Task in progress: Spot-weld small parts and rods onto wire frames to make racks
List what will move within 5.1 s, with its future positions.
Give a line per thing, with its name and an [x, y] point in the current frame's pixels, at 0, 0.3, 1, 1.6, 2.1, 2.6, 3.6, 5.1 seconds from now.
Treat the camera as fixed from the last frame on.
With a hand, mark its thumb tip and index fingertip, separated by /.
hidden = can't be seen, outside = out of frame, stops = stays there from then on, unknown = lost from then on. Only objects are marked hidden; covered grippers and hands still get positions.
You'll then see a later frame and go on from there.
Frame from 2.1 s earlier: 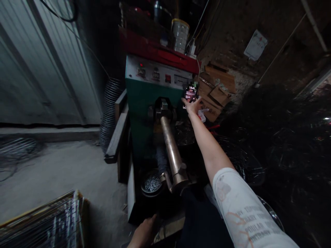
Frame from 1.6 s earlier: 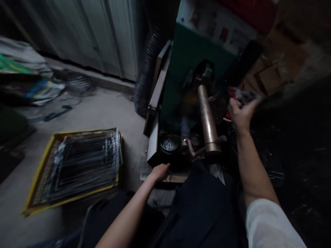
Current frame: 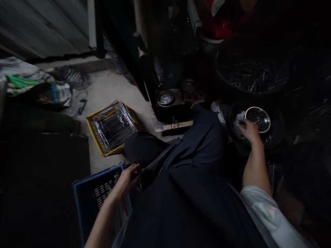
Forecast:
rectangular wire frame: hidden hidden [148, 157] [156, 124] [175, 127] [173, 126] [170, 125] hidden
left hand: [141, 171]/[141, 170] [140, 175]/[142, 172] [137, 150]/[130, 157] [148, 124]/[142, 130] [145, 146]/[144, 142] unknown
right hand: [236, 124]/[237, 122] [225, 124]/[224, 121] [200, 114]/[199, 111] [200, 109]/[200, 107] [237, 122]/[237, 121] [235, 128]/[236, 127] [183, 152]/[173, 134] [239, 119]/[238, 119]

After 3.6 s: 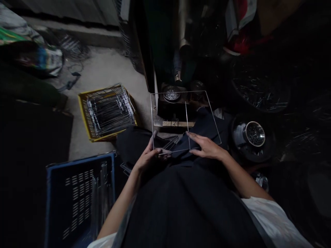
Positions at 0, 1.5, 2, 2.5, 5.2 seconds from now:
small U-shaped wire piece: hidden hidden hidden [215, 102] [186, 88]
right hand: [191, 151]/[186, 132] [242, 131]/[240, 130] [265, 94]/[265, 95] [225, 88]/[218, 99] [192, 76]/[196, 80]

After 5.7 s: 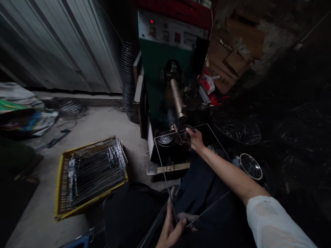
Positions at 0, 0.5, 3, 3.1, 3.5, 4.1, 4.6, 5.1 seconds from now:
rectangular wire frame: [190, 171] [189, 172] [189, 170] [190, 172] [188, 176] [185, 167] [184, 163] [183, 157]
straight metal rod: hidden hidden hidden [242, 159] [197, 178] [190, 167] [188, 160] [188, 159]
small U-shaped wire piece: [183, 137] [183, 137] [177, 138] [177, 139] [175, 138] [175, 133] [173, 130] [173, 128]
right hand: [187, 128]/[189, 130] [187, 128]/[189, 130] [242, 168]/[241, 168] [247, 169]/[243, 166] [221, 222]/[202, 183] [207, 198]/[193, 178] [205, 192]/[192, 173] [202, 187]/[191, 169]

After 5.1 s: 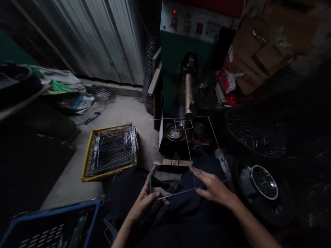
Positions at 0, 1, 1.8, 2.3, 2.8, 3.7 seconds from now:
rectangular wire frame: [185, 155] [180, 111] [169, 164] [177, 163] [185, 163] [168, 147]
straight metal rod: [190, 157] [181, 111] [182, 164] hidden hidden hidden
small U-shaped wire piece: [179, 124] [174, 91] [178, 132] hidden hidden hidden
left hand: [160, 191]/[152, 169] [157, 129]/[155, 117] unknown
right hand: [199, 190]/[190, 168] [188, 130]/[189, 118] [218, 190]/[218, 189] [258, 176]/[258, 176] [276, 182]/[273, 179] [184, 135]/[186, 137]

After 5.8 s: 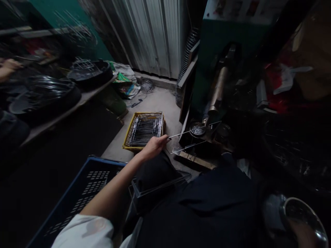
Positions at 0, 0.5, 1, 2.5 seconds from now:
rectangular wire frame: [192, 138] [190, 138] [203, 136] [214, 125]
left hand: [168, 140]/[165, 145] [169, 141]/[168, 146] [187, 141]/[186, 144] [198, 131]/[198, 133]

